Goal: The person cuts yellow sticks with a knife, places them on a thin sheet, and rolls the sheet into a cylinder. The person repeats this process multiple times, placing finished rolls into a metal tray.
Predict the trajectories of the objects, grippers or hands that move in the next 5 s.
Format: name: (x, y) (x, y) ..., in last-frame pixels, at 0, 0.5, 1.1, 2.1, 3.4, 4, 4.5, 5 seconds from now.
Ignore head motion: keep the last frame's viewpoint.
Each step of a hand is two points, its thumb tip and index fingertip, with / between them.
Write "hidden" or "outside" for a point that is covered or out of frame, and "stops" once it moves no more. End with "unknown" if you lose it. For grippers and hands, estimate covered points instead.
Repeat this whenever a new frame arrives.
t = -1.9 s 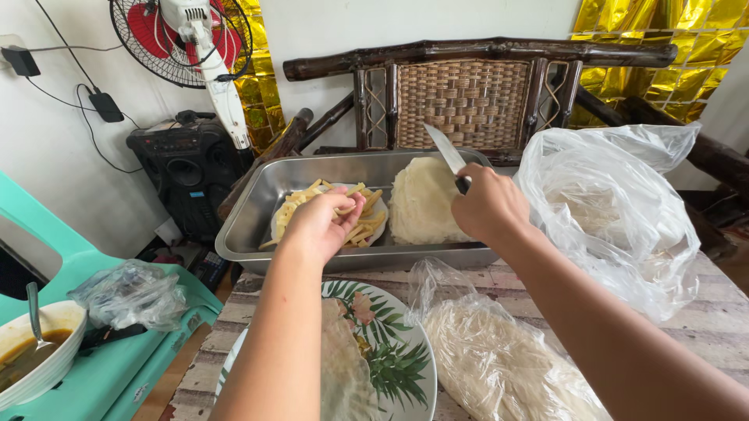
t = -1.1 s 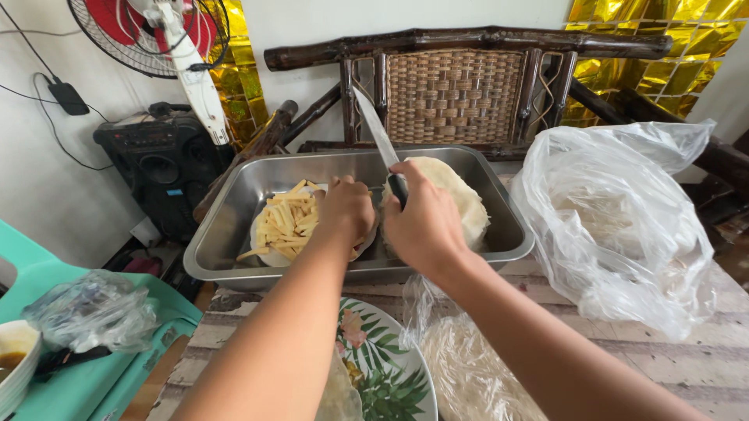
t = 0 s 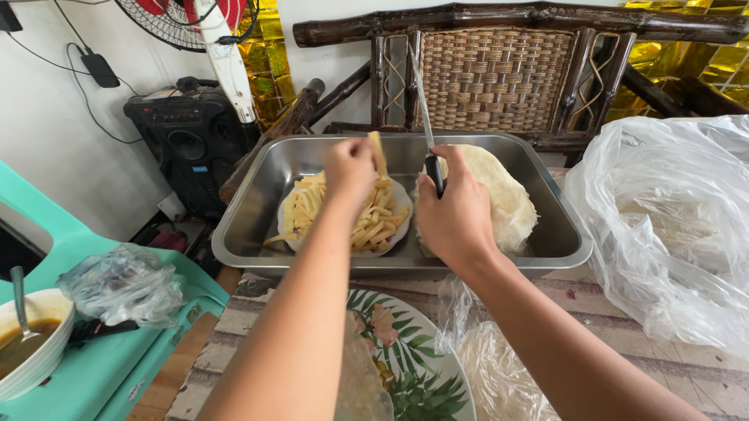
black-handled kitchen knife: (428, 143) (426, 153) (360, 174) (412, 166) stops
yellow stick: (378, 154) (343, 178) (338, 180) hidden hidden hidden hidden hidden
left hand: (370, 143)/(373, 149) (340, 166)/(342, 174) (328, 176)/(331, 175) (354, 233)/(341, 193) (322, 196)/(313, 194) (338, 205)/(318, 201) (325, 174)/(323, 169) (330, 202)/(331, 170)
right hand: (423, 179)/(438, 151) (422, 177)/(435, 152) (371, 213)/(373, 181) (422, 180)/(419, 162) stops

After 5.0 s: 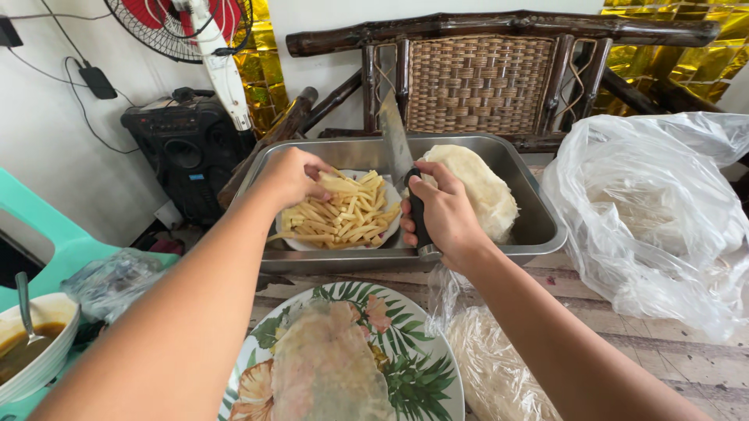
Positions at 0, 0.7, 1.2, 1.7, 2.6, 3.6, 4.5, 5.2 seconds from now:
black-handled kitchen knife: (404, 167) (403, 167) (401, 165) (351, 193) (337, 206) (331, 208) (346, 201) (374, 177)
yellow stick: hidden hidden hidden (325, 185) (325, 192) (327, 197) (317, 196) (294, 183)
left hand: (326, 201)/(327, 171) (306, 216)/(318, 210) (313, 210)/(312, 203) (321, 182)/(327, 182) (310, 184)/(321, 187) (309, 181)/(321, 181) (315, 187)/(315, 186) (301, 179)/(306, 180)
right hand: (412, 180)/(410, 166) (413, 181)/(410, 167) (412, 181)/(409, 166) (365, 231)/(364, 194) (354, 246)/(349, 204) (349, 250)/(339, 193) (373, 212)/(352, 186) (403, 176)/(378, 165)

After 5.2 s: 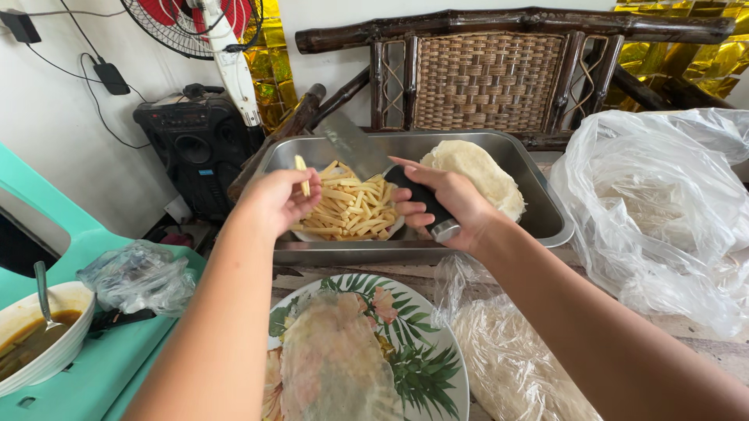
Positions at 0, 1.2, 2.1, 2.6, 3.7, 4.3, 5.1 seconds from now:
black-handled kitchen knife: (382, 170) (386, 166) (382, 165) (383, 166) (376, 169) (333, 192) (337, 199)
yellow stick: hidden hidden hidden hidden (320, 171) (328, 181) (329, 184)
left hand: (309, 172)/(314, 173) (310, 198)/(305, 190) (320, 204)/(327, 205) (313, 206)/(328, 205) (312, 166)/(320, 168) (310, 174)/(321, 175) (313, 175)/(322, 174)
right hand: (410, 168)/(386, 158) (411, 170)/(390, 153) (409, 169)/(392, 153) (408, 170)/(391, 153) (393, 181)/(380, 154) (358, 222)/(347, 183) (358, 227)/(346, 186)

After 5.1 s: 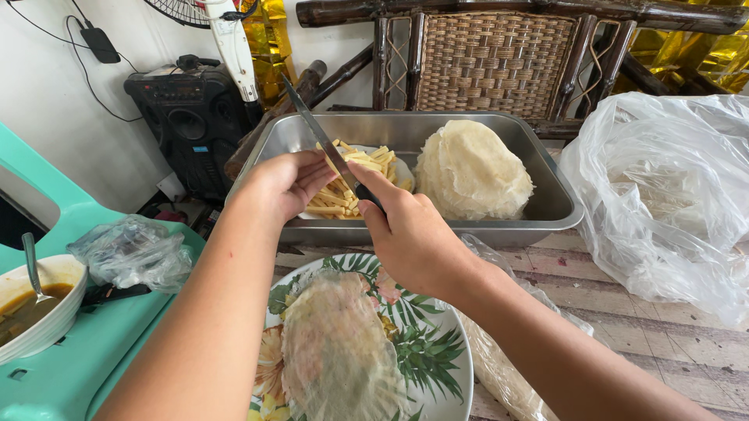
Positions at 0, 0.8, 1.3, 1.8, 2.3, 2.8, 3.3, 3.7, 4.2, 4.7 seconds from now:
black-handled kitchen knife: (345, 173) (355, 167) (363, 166) (367, 164) (398, 151) (504, 128) (499, 115) (530, 163) stops
thin translucent wrapper sheet: (339, 347) (339, 347) (339, 347) (339, 347) (339, 347) (339, 347) (339, 347) (348, 348) (358, 343) (378, 331)
yellow stick: (331, 164) (325, 153) (320, 150) (318, 152) hidden hidden hidden hidden hidden hidden
left hand: (314, 153)/(324, 153) (309, 138)/(313, 141) (320, 147)/(319, 148) (313, 136)/(314, 144) (324, 163)/(315, 171) (354, 169)/(361, 164) (325, 181)/(311, 182) (304, 195)/(300, 211) (321, 311)/(310, 291) (330, 306)/(330, 303)
right hand: (364, 206)/(353, 163) (376, 191)/(358, 151) (386, 173)/(365, 145) (403, 163)/(375, 149) (422, 159)/(411, 137) (521, 167)/(516, 134) (477, 149)/(471, 120) (344, 297)/(343, 268) (342, 300)/(344, 280) (361, 295)/(352, 274)

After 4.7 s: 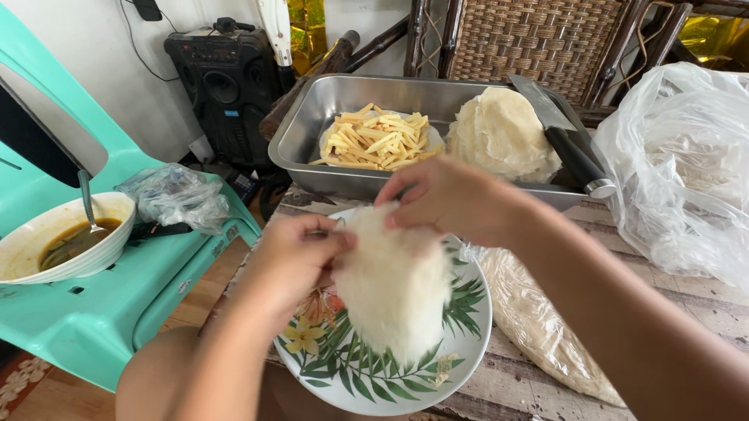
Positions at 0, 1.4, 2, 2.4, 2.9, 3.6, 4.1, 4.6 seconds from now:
thin translucent wrapper sheet: (392, 281) (385, 294) (381, 283) (369, 283) (353, 269) stops
yellow stick: hidden (393, 97) (366, 218) (376, 289) (380, 301) (386, 317) hidden hidden
left hand: (357, 235)/(356, 235) (362, 231)/(361, 218) (335, 236)/(339, 227) (329, 238)/(325, 223) (372, 346)/(366, 334) (378, 339)/(373, 333) (356, 303)/(354, 296) (368, 326)/(359, 310)
right hand: (386, 226)/(378, 210) (404, 104)/(409, 102) (389, 225)/(378, 215) (396, 295)/(382, 287) (390, 314)/(371, 298) (403, 314)/(389, 307) (394, 299)/(376, 275) (395, 317)/(385, 303)

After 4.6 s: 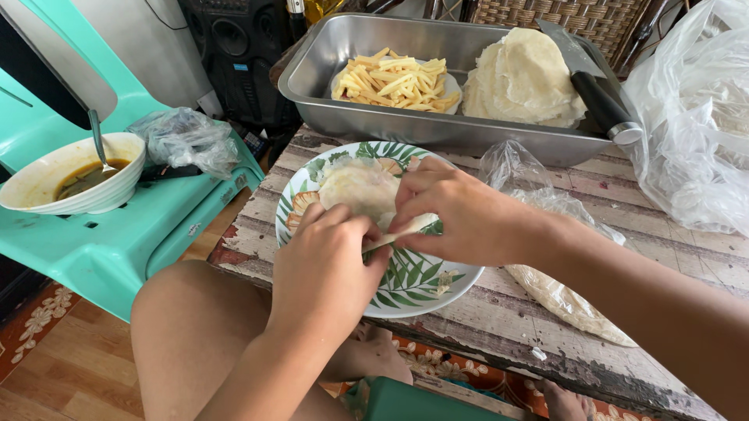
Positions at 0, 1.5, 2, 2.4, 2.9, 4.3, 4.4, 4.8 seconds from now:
thin translucent wrapper sheet: (365, 205) (374, 194) (372, 189) stops
left hand: (381, 252)/(373, 238) (379, 225)/(371, 215) (375, 223)/(370, 212) (374, 209)/(364, 208) (365, 202)/(359, 200) (374, 207)/(364, 206) (376, 203)/(364, 201) (364, 203)/(355, 195)
right hand: (408, 246)/(399, 234) (399, 219)/(391, 215) (391, 215)/(387, 204) (386, 211)/(384, 200) (383, 204)/(381, 193) (381, 203)/(381, 190) (381, 198)/(379, 190) (381, 200)/(376, 184)

